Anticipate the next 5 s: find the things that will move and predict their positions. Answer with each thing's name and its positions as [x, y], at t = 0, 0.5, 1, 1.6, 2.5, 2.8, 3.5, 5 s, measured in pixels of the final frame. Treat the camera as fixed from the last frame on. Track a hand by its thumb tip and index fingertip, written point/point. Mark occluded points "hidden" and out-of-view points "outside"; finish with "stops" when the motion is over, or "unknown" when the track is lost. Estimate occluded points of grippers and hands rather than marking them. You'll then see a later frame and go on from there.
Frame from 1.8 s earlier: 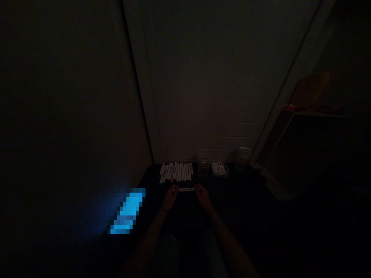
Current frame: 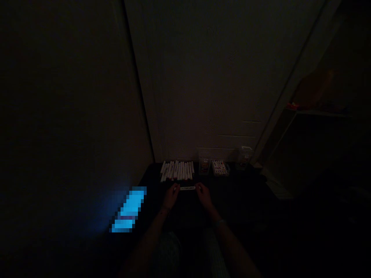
left hand: [180, 187]/[181, 187] [180, 187]/[181, 188] [180, 189]/[182, 189] [179, 188]/[181, 188] [179, 188]/[182, 188] [178, 188]/[181, 187] [183, 190]/[181, 187] [189, 198]/[189, 191]
right hand: [198, 187]/[195, 188] [198, 187]/[195, 188] [199, 188]/[195, 188] [197, 188]/[195, 187] [200, 188]/[195, 187] [201, 187]/[197, 184] [198, 187]/[195, 185] [190, 194]/[190, 191]

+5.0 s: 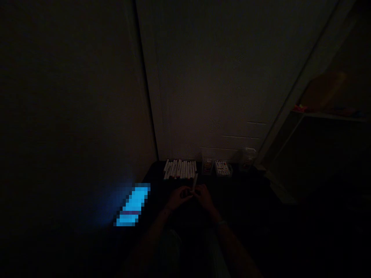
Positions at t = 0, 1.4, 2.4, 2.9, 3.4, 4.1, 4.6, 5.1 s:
white marker pen: [195, 183] [190, 187] [190, 187] [190, 187] [190, 186] [182, 190] [179, 190] [179, 180]
left hand: [191, 196]/[191, 190] [190, 195]/[190, 191] [191, 195]/[191, 191] [191, 196]/[190, 191] [191, 194]/[191, 190] [185, 186]/[187, 187] [185, 188]/[187, 188] [188, 188]/[187, 182]
right hand: [192, 193]/[192, 190] [189, 200]/[189, 196] [189, 199]/[189, 194] [189, 199]/[189, 194] [189, 199]/[189, 193] [194, 193]/[192, 189] [186, 189]/[184, 178] [181, 183]/[180, 177]

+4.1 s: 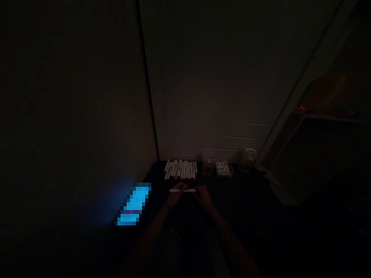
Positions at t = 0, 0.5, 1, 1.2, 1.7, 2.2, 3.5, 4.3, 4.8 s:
white marker pen: [183, 190] [180, 190] [179, 180] [204, 152] [214, 158] [214, 162] stops
white marker pen: [197, 167] [197, 167] [197, 167] [197, 167] [197, 167] [197, 167] [197, 167] [191, 176] [186, 184]
right hand: [194, 193]/[192, 189] [186, 189]/[185, 178] [181, 183]/[181, 177] [210, 148]/[211, 143] [218, 148]/[219, 147] [214, 157]/[215, 156] [198, 175]/[198, 173] unknown

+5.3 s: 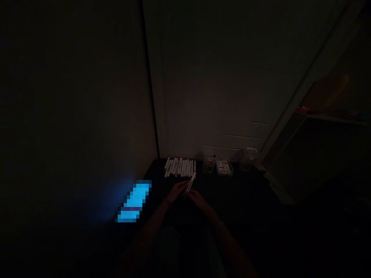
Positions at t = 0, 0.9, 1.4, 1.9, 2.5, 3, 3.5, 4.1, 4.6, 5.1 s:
right hand: [186, 194]/[183, 196] [207, 184]/[203, 181] [204, 185]/[202, 180] [205, 185]/[202, 181] [206, 185]/[203, 181] [205, 185]/[204, 183] [204, 186]/[203, 180] stops

